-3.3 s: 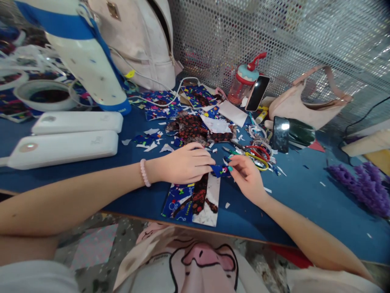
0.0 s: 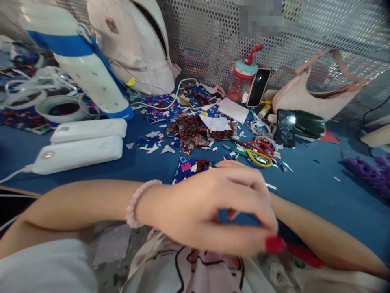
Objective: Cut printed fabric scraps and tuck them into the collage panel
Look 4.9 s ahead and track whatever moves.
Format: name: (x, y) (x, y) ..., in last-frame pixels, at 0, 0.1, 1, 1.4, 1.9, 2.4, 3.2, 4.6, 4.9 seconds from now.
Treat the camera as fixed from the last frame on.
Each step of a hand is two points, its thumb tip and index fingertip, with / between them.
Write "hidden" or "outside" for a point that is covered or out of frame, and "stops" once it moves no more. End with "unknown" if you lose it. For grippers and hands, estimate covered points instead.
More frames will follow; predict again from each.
small blue printed fabric scrap: hidden hidden (219, 163) (220, 164) (218, 167) (215, 177) (217, 167) (215, 175) (214, 175)
fabric collage panel: (194, 169) (194, 169) (194, 169) (194, 169) (194, 169) (194, 169) (194, 169) (193, 196) (193, 196)
left hand: (261, 238)/(260, 243) (241, 194)/(243, 198) (214, 157)/(214, 160) (212, 159)/(216, 154) (212, 164)/(216, 160) (209, 175)/(217, 171) (211, 164)/(220, 159) (210, 173)/(216, 168) (208, 171)/(214, 168)

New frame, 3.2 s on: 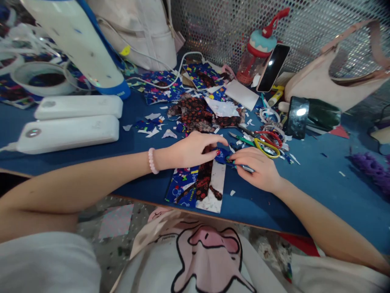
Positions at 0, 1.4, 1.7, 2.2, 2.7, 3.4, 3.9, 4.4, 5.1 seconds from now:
small blue printed fabric scrap: (223, 155) (220, 164) (219, 164) (222, 166) (221, 162) (219, 163) (219, 165) stops
fabric collage panel: (196, 181) (196, 184) (196, 184) (197, 183) (198, 181) (203, 185) stops
left hand: (217, 153)/(226, 148) (214, 161)/(221, 157) (213, 160)/(219, 157) (210, 166)/(215, 173) (204, 169)/(213, 176) (193, 192)/(214, 177) (192, 193)/(214, 178) (192, 193)/(213, 173) (191, 193)/(215, 178)
right hand: (235, 164)/(232, 167) (229, 182)/(227, 184) (230, 184)/(223, 182) (234, 182)/(225, 182) (231, 184)/(223, 184) (230, 177)/(226, 178) (229, 173)/(226, 177) (234, 174)/(228, 179) (232, 179)/(229, 183)

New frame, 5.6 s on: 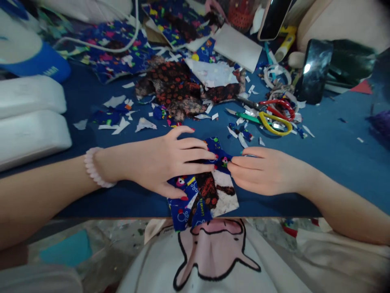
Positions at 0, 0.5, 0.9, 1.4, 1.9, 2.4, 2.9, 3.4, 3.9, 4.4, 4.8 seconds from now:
small blue printed fabric scrap: (221, 157) (223, 159) (223, 159) (217, 150) stops
fabric collage panel: (200, 186) (201, 186) (201, 186) (196, 177) stops
green craft knife: (252, 119) (251, 119) (275, 104) (286, 157) (279, 177) (277, 177) (285, 175) (290, 176) (282, 176) (280, 176) (283, 178)
left hand: (188, 195)/(213, 172) (189, 196)/(214, 167) (188, 198)/(213, 167) (190, 170)/(208, 158) (197, 157)/(208, 159) (200, 154)/(207, 159) (203, 151)/(206, 155) (201, 152)/(205, 155) stops
right hand: (236, 177)/(233, 177) (254, 121)/(252, 119) (265, 114)/(270, 109) (264, 171)/(261, 163) (247, 178)/(246, 184) (244, 179)/(251, 184) (247, 178)/(257, 185) (254, 180)/(258, 185) (248, 181)/(252, 185) (247, 177)/(254, 184) (247, 178)/(260, 185)

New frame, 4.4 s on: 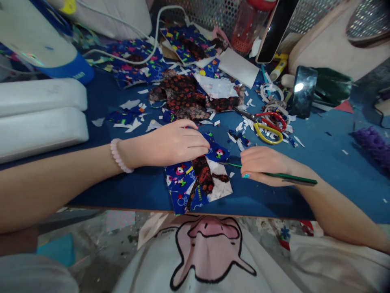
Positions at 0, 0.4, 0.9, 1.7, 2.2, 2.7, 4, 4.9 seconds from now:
green craft knife: (271, 174) (273, 176) (276, 174) (277, 177) (278, 175) (277, 171) (281, 177) (277, 174)
right hand: (243, 175)/(249, 183) (244, 175)/(254, 184) (248, 178)/(257, 185) (247, 180)/(254, 187) (247, 176)/(263, 184) (250, 174)/(266, 178) (254, 180)/(261, 187) (251, 175)/(266, 182)

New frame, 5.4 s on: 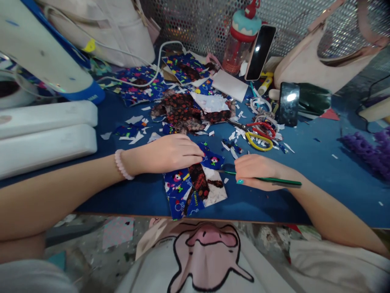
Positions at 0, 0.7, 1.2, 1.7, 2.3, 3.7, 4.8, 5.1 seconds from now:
green craft knife: (262, 178) (261, 177) (260, 182) (263, 176) (253, 178) (249, 175) stops
right hand: (239, 181)/(246, 189) (240, 180)/(245, 187) (234, 183)/(245, 190) (241, 180)/(244, 187) (232, 182)/(238, 188) (230, 176)/(234, 184) (235, 179)/(239, 186) (232, 179)/(236, 186)

